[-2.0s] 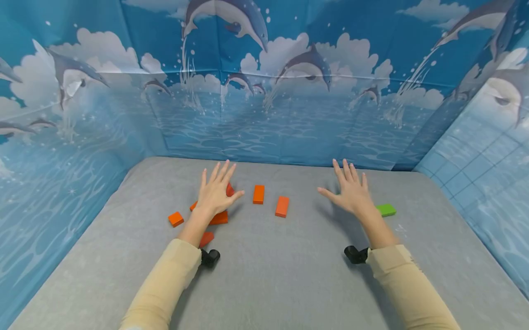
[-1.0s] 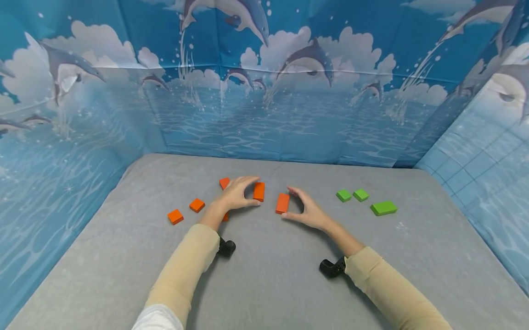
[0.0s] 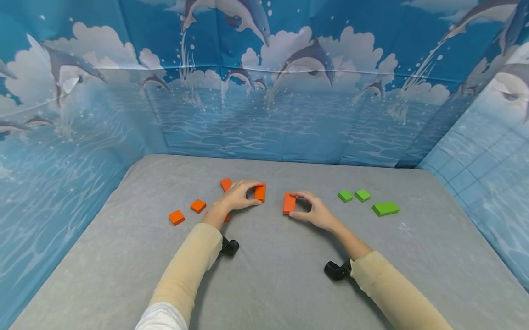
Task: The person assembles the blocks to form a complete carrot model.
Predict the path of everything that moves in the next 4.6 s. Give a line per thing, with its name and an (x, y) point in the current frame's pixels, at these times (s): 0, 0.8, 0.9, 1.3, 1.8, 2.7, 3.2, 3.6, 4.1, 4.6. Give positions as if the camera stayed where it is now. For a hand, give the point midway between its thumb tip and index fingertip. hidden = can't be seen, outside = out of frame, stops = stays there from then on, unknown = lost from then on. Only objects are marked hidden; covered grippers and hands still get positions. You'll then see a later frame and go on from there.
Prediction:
light orange rectangular block: (289, 204) (318, 210) (318, 210) (319, 211) (319, 211) (318, 211) (317, 210) (318, 211) (318, 211) hidden
orange rectangular block: (260, 192) (260, 192) (261, 192) (263, 193) (295, 204) (306, 211) stops
right hand: (298, 205) (328, 211) stops

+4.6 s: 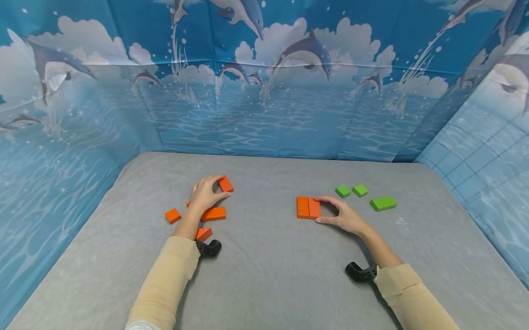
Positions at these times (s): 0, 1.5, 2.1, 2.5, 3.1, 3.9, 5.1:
light orange rectangular block: (226, 184) (291, 208) stops
small orange square block: (173, 215) (173, 215) (173, 215) (173, 215) (173, 215) (174, 215) (248, 201)
left hand: (236, 184) (301, 208) (302, 208) (293, 197) (219, 200) (181, 217) (257, 203)

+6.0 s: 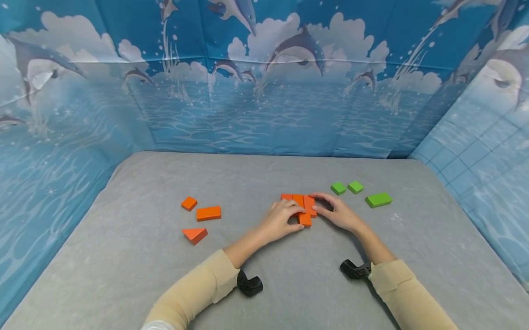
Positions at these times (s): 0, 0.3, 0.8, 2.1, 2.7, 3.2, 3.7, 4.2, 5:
small orange square block: (189, 204) (189, 204) (189, 204) (189, 204) (189, 204) (190, 204) (190, 203) (207, 192) (278, 214)
left hand: (314, 220) (313, 220) (314, 220) (241, 195) (196, 201) (196, 204) (197, 203) (215, 193) (285, 215)

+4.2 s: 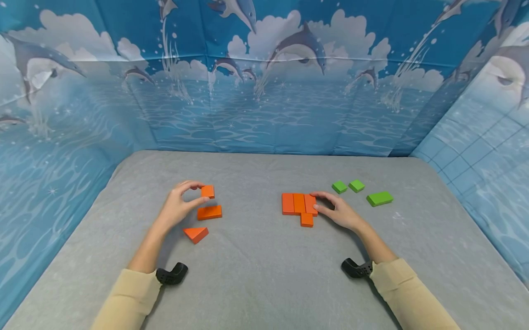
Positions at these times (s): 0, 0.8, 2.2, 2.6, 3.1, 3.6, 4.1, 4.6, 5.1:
small orange square block: (207, 192) (279, 213) (295, 219) stops
left hand: (215, 192) (286, 214) (304, 221) (305, 221) (303, 219) (258, 204) (217, 207) (215, 213) (215, 211)

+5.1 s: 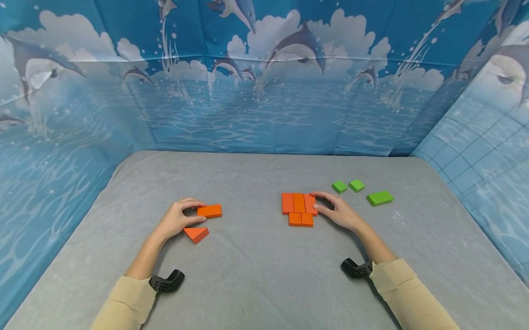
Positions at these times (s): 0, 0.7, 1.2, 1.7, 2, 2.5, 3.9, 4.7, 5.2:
orange rectangular block: (210, 212) (254, 210) (295, 224) (303, 233) stops
left hand: (215, 212) (260, 211) (299, 225) (308, 234) (307, 233) (306, 232) (306, 230) (237, 220) (208, 235)

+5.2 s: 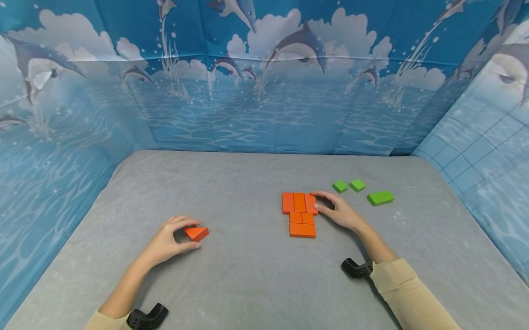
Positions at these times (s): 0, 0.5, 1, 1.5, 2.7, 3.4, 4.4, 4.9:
orange triangular block: (197, 234) (197, 234) (216, 226) (274, 224) (305, 239) stops
left hand: (209, 235) (206, 237) (227, 228) (284, 228) (316, 242) (313, 235) (300, 212) (299, 212)

